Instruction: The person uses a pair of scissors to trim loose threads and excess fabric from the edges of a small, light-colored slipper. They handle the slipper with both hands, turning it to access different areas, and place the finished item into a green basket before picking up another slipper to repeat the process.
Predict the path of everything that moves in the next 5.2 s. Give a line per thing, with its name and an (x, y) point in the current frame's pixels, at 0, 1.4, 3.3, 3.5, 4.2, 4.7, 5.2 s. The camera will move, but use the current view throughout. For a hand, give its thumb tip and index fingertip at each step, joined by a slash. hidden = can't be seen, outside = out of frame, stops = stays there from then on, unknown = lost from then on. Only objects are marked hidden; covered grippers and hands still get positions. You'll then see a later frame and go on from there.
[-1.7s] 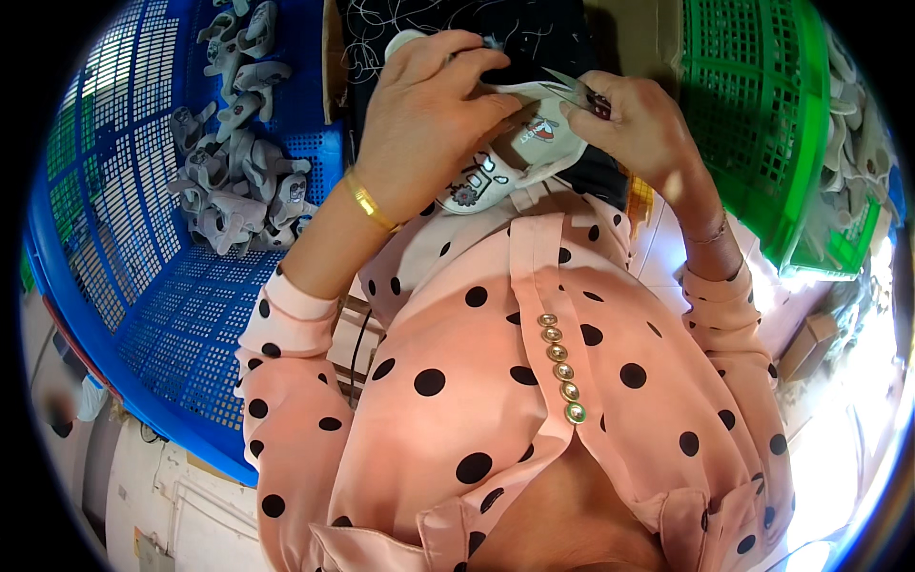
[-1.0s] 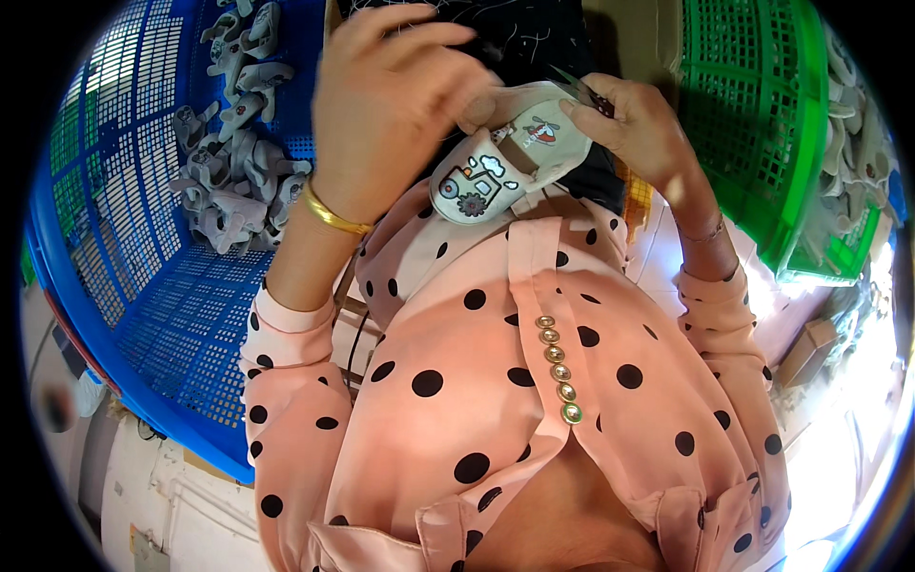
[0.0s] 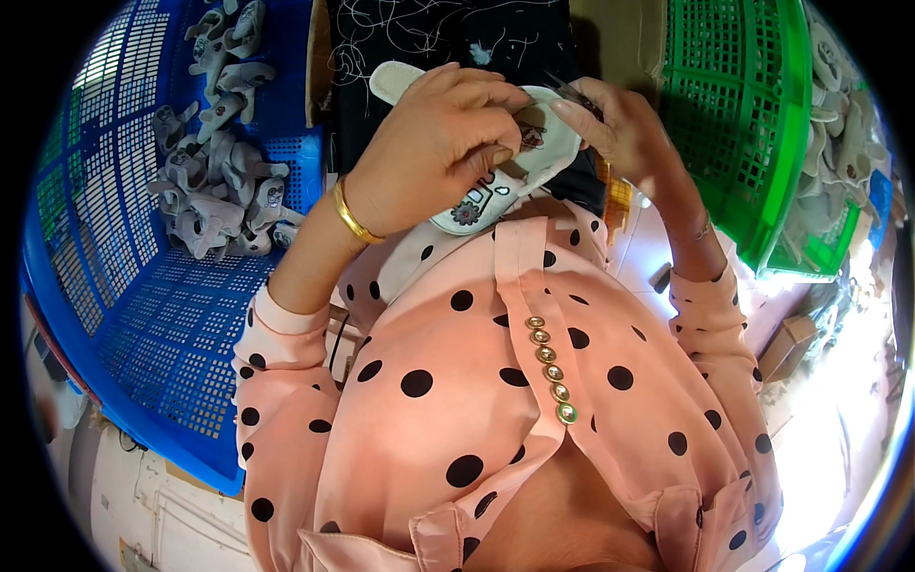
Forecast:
small white slipper with cartoon print: (512, 160) (527, 192) (515, 152) (522, 116) (481, 209) (486, 229) (487, 231)
small metal thread scissors: (572, 94) hidden (598, 145) (570, 97) (530, 134) (504, 159) (506, 162)
left hand: (501, 149)/(504, 147) (487, 165)/(494, 160) (364, 19)/outside (475, 73)/(496, 13) (456, 160)/(464, 155) (447, 173)/(460, 170) (447, 181)/(462, 172)
right hand: (552, 110)/(572, 111) (607, 145)/(604, 133) (575, 171)/(592, 171) (569, 121)/(580, 96) (496, 151)/(502, 142) (491, 176)/(543, 158) (490, 180)/(542, 167)

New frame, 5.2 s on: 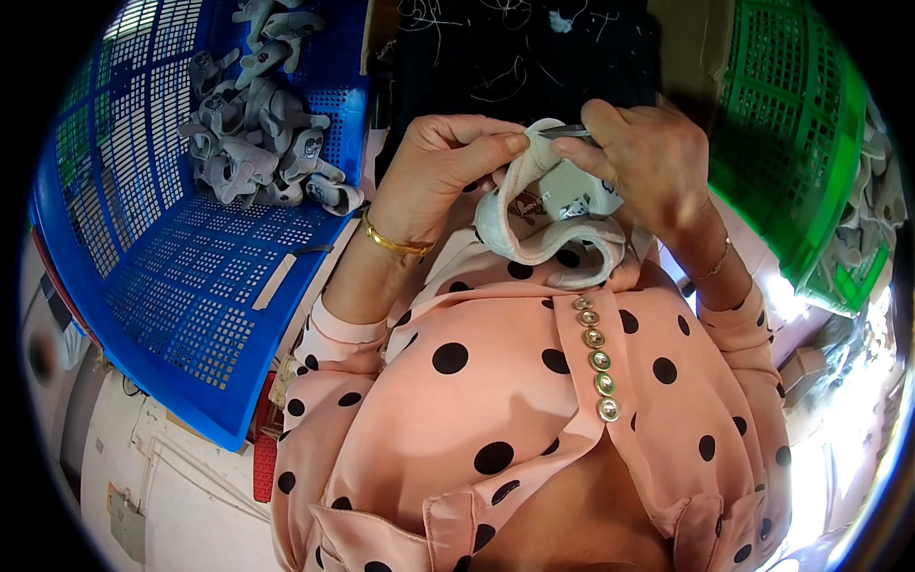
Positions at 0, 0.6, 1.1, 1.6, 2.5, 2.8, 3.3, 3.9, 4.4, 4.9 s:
small white slipper with cartoon print: (549, 200) (553, 195) (554, 193) (552, 192) (563, 80) (565, 92) (596, 116) (586, 112) (588, 107) (584, 115)
small metal thread scissors: (575, 133) (602, 120) (605, 118) (602, 117) (677, 87) (668, 107) (669, 128) (625, 112) (607, 108) (669, 125)
left hand: (514, 141)/(529, 136) (525, 139)/(532, 126) (478, 68)/(477, 60) (534, 131)/(538, 130) (510, 114)/(513, 92) (526, 130)/(536, 89) (568, 114)/(580, 97) (558, 98)/(562, 87) (563, 102)/(567, 91) (437, 45)/(439, 28)
right hand: (556, 149)/(611, 143) (571, 141)/(574, 133) (573, 131)/(580, 136) (567, 131)/(571, 123) (627, 102)/(633, 67) (624, 110)/(635, 94) (636, 127)/(638, 129) (610, 136)/(668, 134) (594, 121)/(654, 124) (638, 134)/(655, 126)

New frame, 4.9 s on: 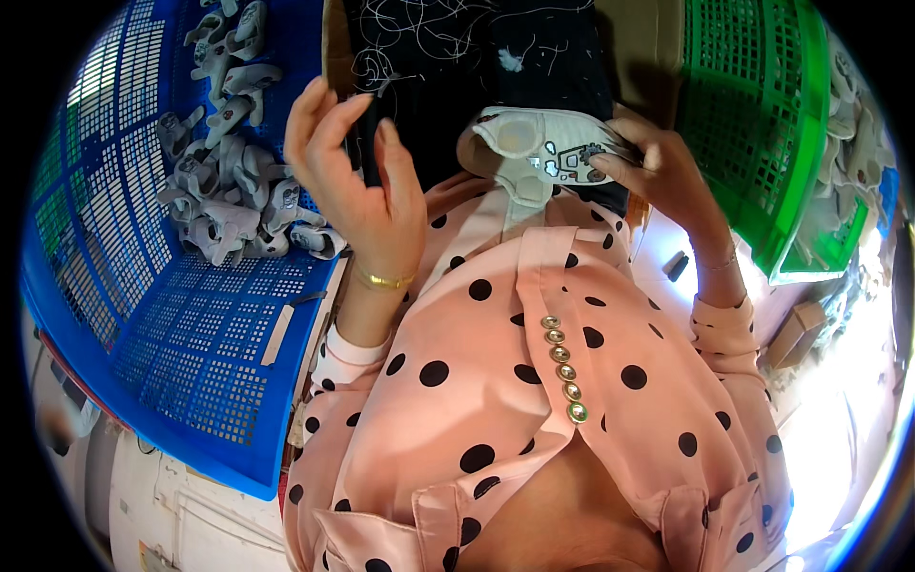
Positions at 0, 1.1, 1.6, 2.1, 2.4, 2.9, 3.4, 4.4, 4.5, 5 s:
small white slipper with cartoon print: (540, 149) (626, 67) hidden hidden hidden hidden hidden hidden hidden hidden
small white slipper with cartoon print: hidden hidden hidden (250, 98) (469, 182) (542, 143) (545, 167) (560, 174) (566, 172) (633, 185)
small metal thread scissors: (623, 144) hidden hidden hidden (522, 182) (612, 171) (583, 212) (586, 135) (586, 127) (709, 195)
tangle of loose white threads: (410, 36) (410, 36) (410, 36) (410, 36) (410, 36) (410, 36) (410, 36) (410, 36) (410, 36) outside
left hand: (389, 124)/(388, 106) (291, 161)/(309, 152) (258, 224)/(248, 232) (193, 166)/(200, 144) (445, 101)/(455, 118) (589, 555)/(611, 530) (539, 174)/(552, 122) (542, 117)/(546, 115) (536, 116)/(535, 113) (486, 81)/(506, 58)
right hand: (594, 160)/(610, 146) (727, 105)/(723, 88) unknown

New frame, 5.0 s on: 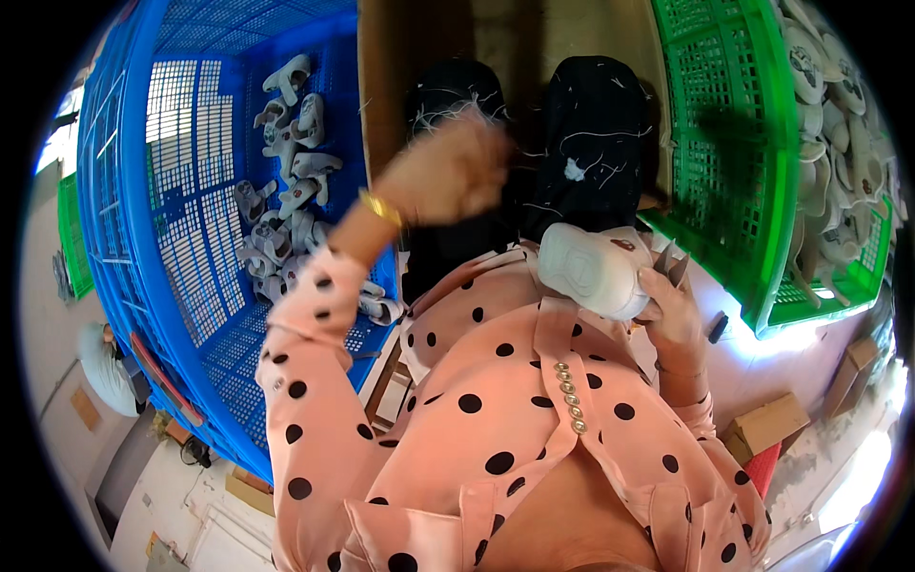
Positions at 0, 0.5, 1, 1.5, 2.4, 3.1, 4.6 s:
small white slipper with cartoon print: (596, 270) (663, 299) (665, 274) (633, 236) (534, 281) (546, 274) (540, 273)
small metal thread scissors: (669, 269) (752, 308) (756, 280) (715, 222) (581, 245) (584, 231) (587, 239)
left hand: (488, 189)/(504, 165) (582, 215)/(628, 205) (443, 110)/(458, 81) (382, 15)/(366, 3) (524, 284)/(528, 245) (534, 242)/(528, 245) (539, 260)/(537, 243)
right hand: (642, 269)/(620, 247) (737, 329)/(706, 296) (742, 292)/(708, 271) (694, 211)/(664, 214) (549, 265)/(554, 237) (564, 242)/(564, 227) (560, 247)/(566, 228)

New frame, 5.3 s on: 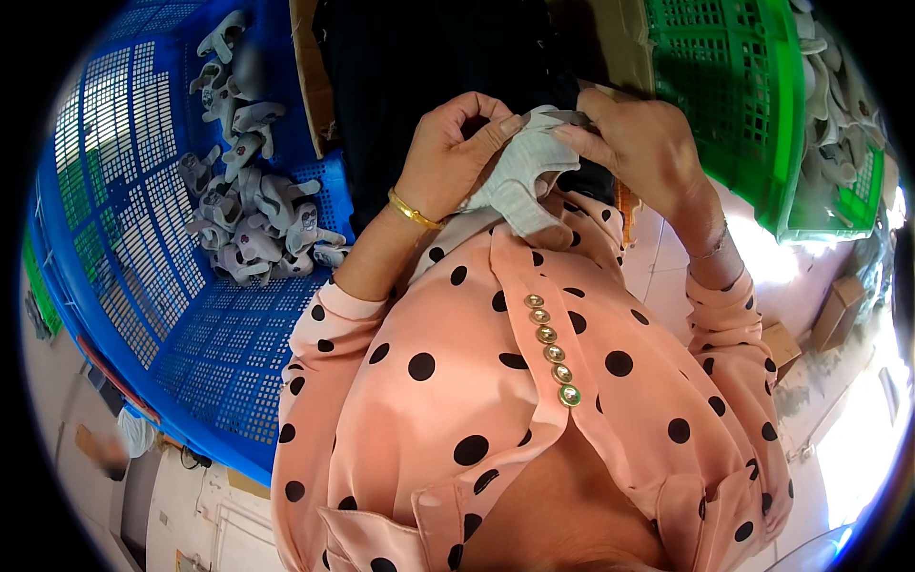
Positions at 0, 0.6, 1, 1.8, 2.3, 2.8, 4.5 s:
small white slipper with cartoon print: (526, 169) (525, 171) (491, 157) (478, 125) (516, 150) (494, 161) (481, 156)
small metal thread scissors: (576, 119) (540, 117) (564, 130) (572, 213) (565, 63) (512, 78) (496, 75)
left hand: (514, 124)/(514, 124) (518, 119)/(511, 126) (374, 57)/(365, 24) (471, 161)/(463, 153) (499, 174)/(483, 149) (465, 168)/(449, 138) (449, 129)/(431, 114)
right hand: (559, 133)/(604, 125) (535, 136)/(580, 124) (538, 154)/(570, 105) (516, 219)/(508, 185) (534, 81)/(545, 120) (483, 104)/(513, 136) (471, 94)/(479, 115)

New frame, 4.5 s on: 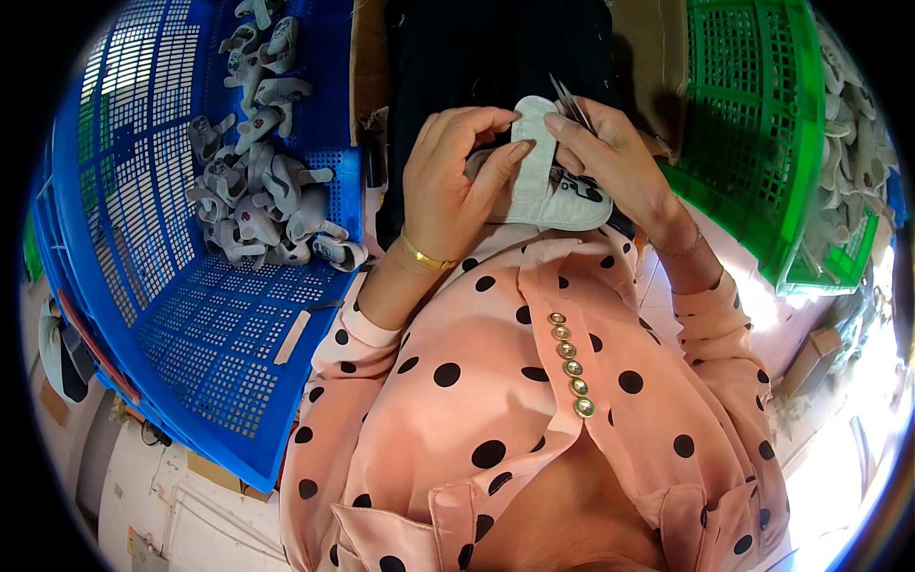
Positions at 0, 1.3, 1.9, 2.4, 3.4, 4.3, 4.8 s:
small white slipper with cartoon print: (543, 179) (552, 187) (549, 191) (550, 190) (553, 194) (556, 194) (543, 186)
small metal thread scissors: (570, 106) (584, 130) (575, 140) (588, 133) (572, 156) (576, 124) (580, 124)
left hand: (519, 146)/(506, 128) (535, 159)/(535, 147) (533, 165)/(536, 154) (530, 162)/(539, 155) (535, 171)/(541, 160) (534, 167)/(534, 143) (517, 136)/(517, 140)
right hand: (547, 118)/(544, 139) (570, 143)/(618, 134) (559, 155)/(602, 144) (575, 154)/(626, 142) (569, 171)/(622, 166) (551, 137)/(550, 156) (561, 147)/(611, 137)

